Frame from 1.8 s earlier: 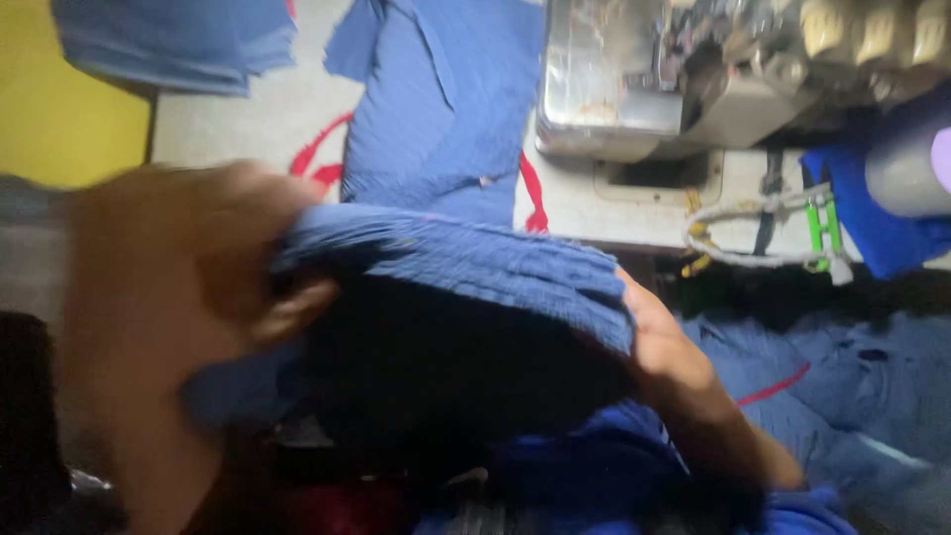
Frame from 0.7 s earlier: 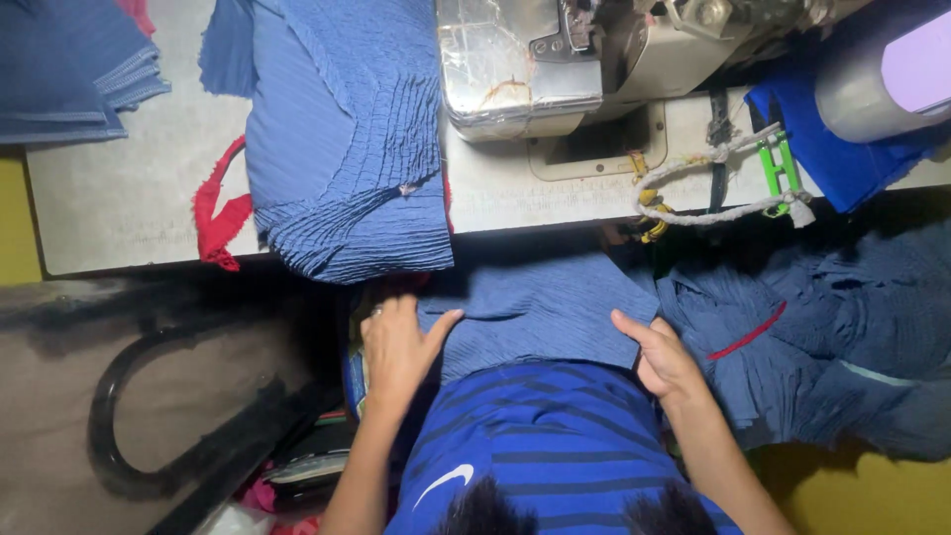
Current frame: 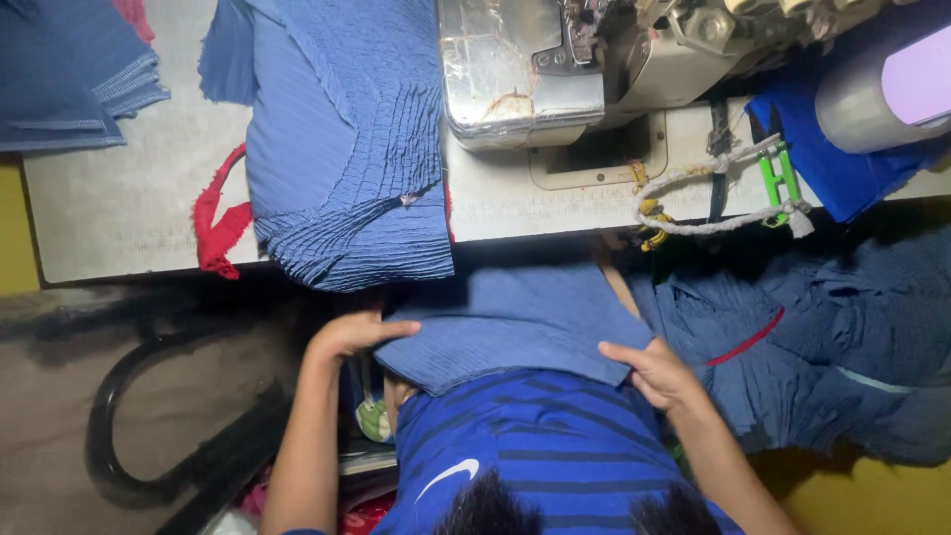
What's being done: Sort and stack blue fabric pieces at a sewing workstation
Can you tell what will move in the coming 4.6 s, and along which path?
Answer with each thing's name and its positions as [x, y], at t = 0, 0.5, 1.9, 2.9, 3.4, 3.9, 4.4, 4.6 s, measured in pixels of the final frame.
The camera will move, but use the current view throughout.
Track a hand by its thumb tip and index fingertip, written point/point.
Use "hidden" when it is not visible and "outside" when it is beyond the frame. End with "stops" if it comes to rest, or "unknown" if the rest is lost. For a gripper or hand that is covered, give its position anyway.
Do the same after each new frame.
stack of blue fabric pieces: [513, 327] [466, 346] [439, 330] stops
stack of ribbed blue fabric panels: [349, 137] [349, 137] [310, 136] outside [207, 38] stops
left hand: [432, 329]/[402, 321] [380, 379]/[370, 344] [375, 250]/[177, 192] outside [206, 76]/[146, 3] outside outside outside
right hand: [602, 343]/[608, 321] [541, 339]/[544, 314] [292, 138]/[232, 93] outside [291, 111]/[302, 28] [463, 343]/[449, 332] [515, 285]/[496, 266] [485, 254]/[468, 237]

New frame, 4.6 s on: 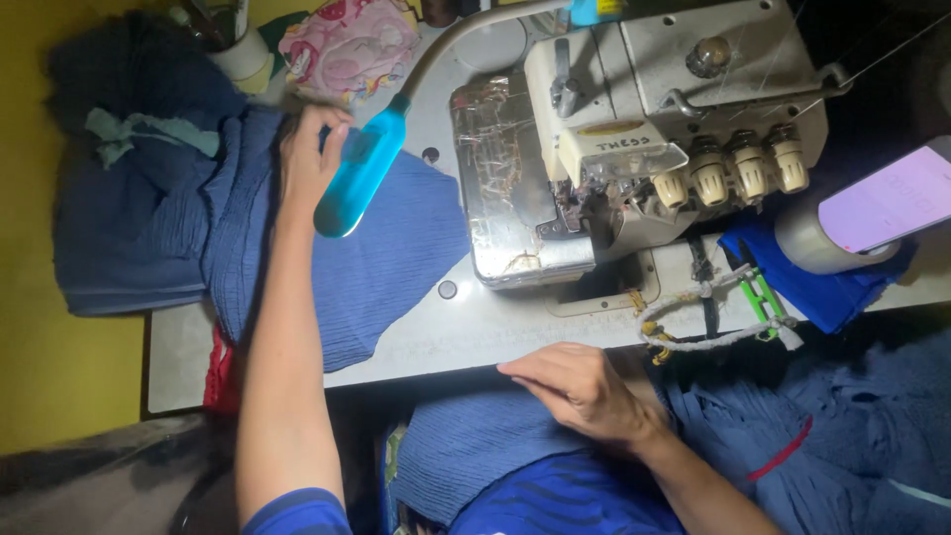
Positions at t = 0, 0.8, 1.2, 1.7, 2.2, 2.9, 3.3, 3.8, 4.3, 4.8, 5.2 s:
ribbed blue fabric panel: [342, 235] [349, 254] [421, 275] [473, 251] [474, 260] stops
blue fabric piece: hidden hidden hidden hidden hidden [533, 406] [506, 424] [482, 429] [342, 361] [531, 255] [526, 262]
left hand: [346, 126]/[345, 126] [358, 216]/[355, 202] [378, 201]/[364, 210] [556, 251]/[555, 204] [530, 441]/[513, 425] [514, 386]/[512, 399] [508, 388]/[507, 398] [456, 397]/[460, 401] [444, 414]/[428, 407] [552, 234]/[529, 203] [538, 199]/[536, 196]
right hand: [515, 383]/[501, 371] [358, 274]/[379, 186] [492, 320]/[492, 291] [587, 285]/[606, 270] [570, 389]/[560, 384] [570, 402]/[557, 401] [532, 411]/[521, 388] [547, 433]/[560, 436] [557, 426]/[546, 395] [596, 294]/[603, 292] [643, 266]/[588, 272]

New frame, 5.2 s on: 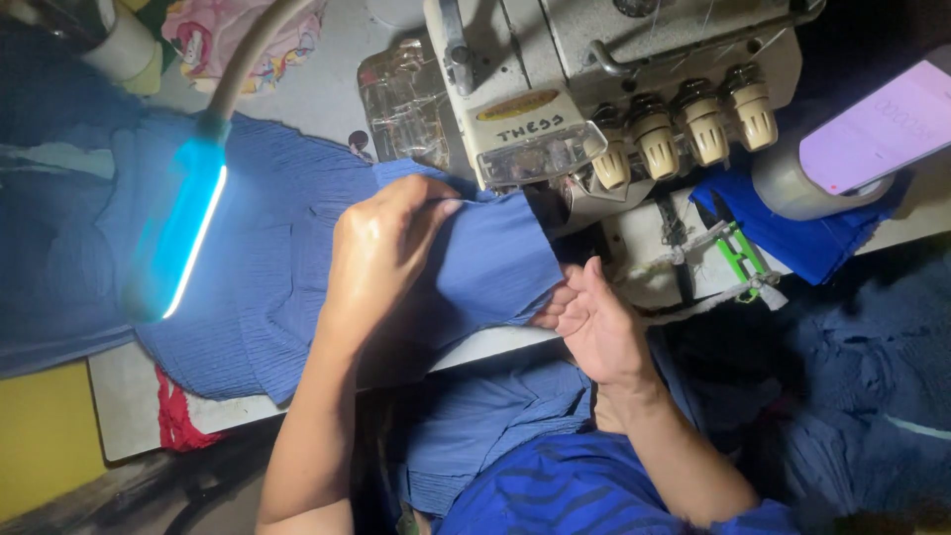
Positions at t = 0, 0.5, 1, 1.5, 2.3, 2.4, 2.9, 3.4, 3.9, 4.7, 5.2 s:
ribbed blue fabric panel: [394, 282] [395, 277] [393, 278] [392, 265] [378, 271] [381, 268] [360, 247] [418, 94] stops
blue fabric piece: [468, 267] [467, 272] [466, 274] [467, 286] [435, 248] [430, 237] [414, 194] [436, 95] stops
ribbed blue fabric panel: hidden hidden hidden hidden hidden hidden hidden hidden [304, 273] [310, 353] [282, 312]
left hand: [455, 209]/[454, 205] [470, 226]/[459, 221] [466, 213]/[454, 211] [460, 210]/[444, 224] [494, 250]/[483, 237] [490, 244]/[478, 223] [446, 210]/[398, 147] [339, 160]/[310, 116] [309, 266]/[286, 267] [159, 483]/[197, 449] [95, 440]/[54, 436]
right hand: [596, 260]/[536, 273] [587, 263]/[531, 277] [525, 293]/[518, 291] [525, 326]/[532, 346] [529, 274]/[532, 285] [526, 255]/[535, 283] [523, 271]/[545, 322] [507, 346]/[524, 380] [486, 375]/[504, 401] [369, 313]/[327, 362] [427, 233]/[351, 201]

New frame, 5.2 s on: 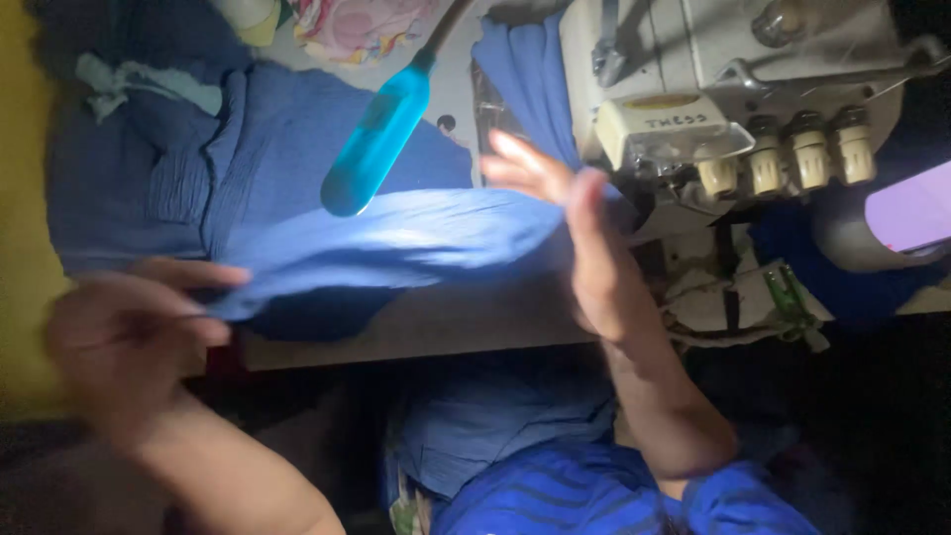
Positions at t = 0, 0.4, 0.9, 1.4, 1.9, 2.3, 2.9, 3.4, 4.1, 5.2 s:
ribbed blue fabric panel: [409, 241] [544, 288] [546, 295] [529, 253] [523, 231] stops
blue fabric piece: hidden hidden hidden hidden hidden [516, 401] [538, 386] [560, 406] [516, 360] [563, 266]
left hand: [227, 321]/[189, 310] [499, 256]/[497, 223] [520, 294]/[517, 293] [543, 173]/[521, 175] [542, 288]/[521, 283] [506, 424]/[492, 416] [531, 396]/[531, 384] [603, 490]/[607, 471] [522, 367]/[551, 352] [569, 238]/[574, 216]
right hand: [592, 179]/[494, 153] [602, 265]/[589, 242] [583, 317]/[574, 262] [571, 285]/[573, 270] [578, 348]/[568, 352] [553, 385]/[544, 374] [548, 395]/[554, 467] [581, 361]/[568, 365] [592, 289]/[637, 248] [594, 293]/[592, 268]

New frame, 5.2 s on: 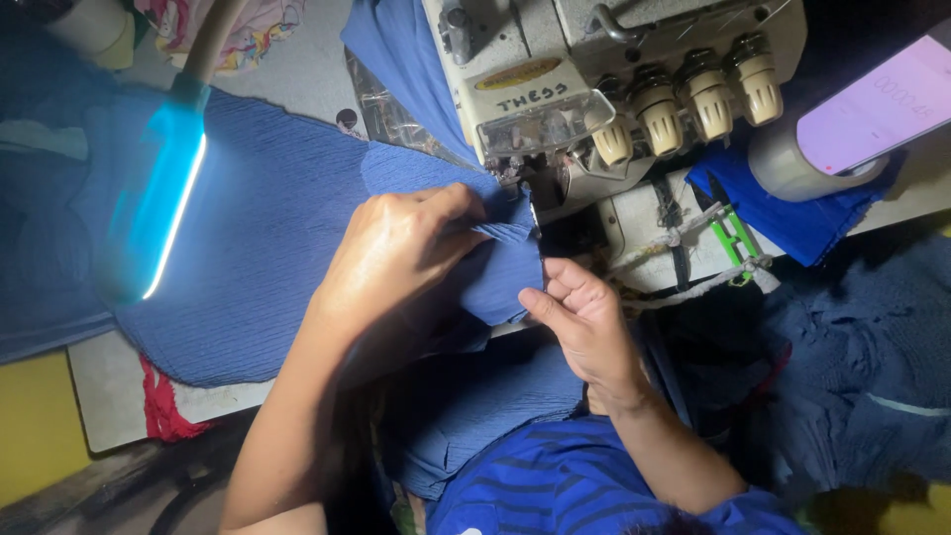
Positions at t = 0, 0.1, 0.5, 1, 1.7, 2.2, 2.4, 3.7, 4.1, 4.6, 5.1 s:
ribbed blue fabric panel: [423, 245] [422, 243] [424, 235] [421, 235] [373, 206] [398, 184] [401, 77] stops
blue fabric piece: [483, 267] [482, 265] [481, 261] [472, 252] [414, 192] [414, 171] [418, 82] stops
ribbed blue fabric panel: hidden hidden hidden hidden hidden hidden hidden [261, 241] [243, 231] [247, 232] [90, 183]
left hand: [475, 242]/[475, 217] [475, 227]/[472, 203] [471, 207]/[466, 202] [466, 178]/[455, 176] [470, 200]/[444, 171] [343, 198]/[364, 95] [317, 123]/[314, 70] [293, 212]/[304, 219] [330, 248]/[321, 240] [308, 237]/[302, 242] [62, 221]/[51, 231]
right hand: [519, 292]/[514, 264] [516, 291]/[515, 267] [525, 304]/[534, 256] [529, 297]/[518, 265] [534, 242]/[499, 215] [563, 291]/[536, 274] [553, 305]/[524, 287] [450, 353]/[417, 334] [329, 312]/[318, 261] [308, 317]/[311, 246] [354, 337]/[338, 311]

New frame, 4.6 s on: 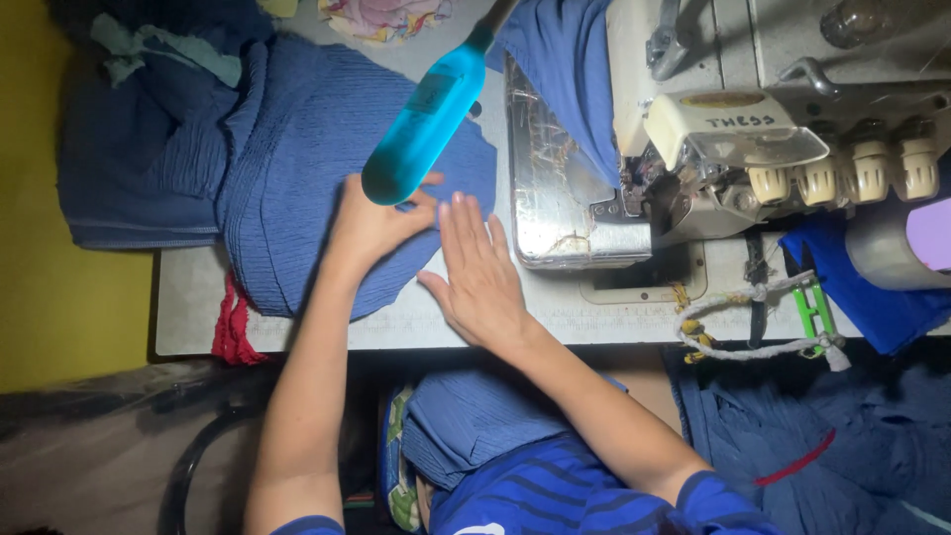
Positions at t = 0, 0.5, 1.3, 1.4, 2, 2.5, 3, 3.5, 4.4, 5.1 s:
ribbed blue fabric panel: [364, 186] [259, 106] [532, 242] [526, 238] [520, 246] [520, 246] [520, 246] [520, 246] [520, 246] [500, 239]
blue fabric piece: hidden hidden hidden hidden hidden hidden [595, 410] [594, 408] [591, 267] [591, 266]
left hand: [428, 203]/[422, 206] [253, 130]/[239, 137] [606, 220]/[611, 166] [594, 243]/[601, 203] [581, 439]/[566, 417] [594, 434]/[581, 430] [579, 383]/[571, 388] [590, 406]/[593, 408] [637, 217]/[622, 212] [629, 208]/[615, 205]
right hand: [415, 274]/[440, 210] [460, 302]/[451, 274] [607, 303]/[595, 294] [597, 328]/[587, 334] [609, 392]/[592, 381] [617, 396]/[600, 385] [612, 403]/[603, 390] [601, 409]/[593, 392] [643, 284]/[654, 294] [680, 292]/[631, 282]

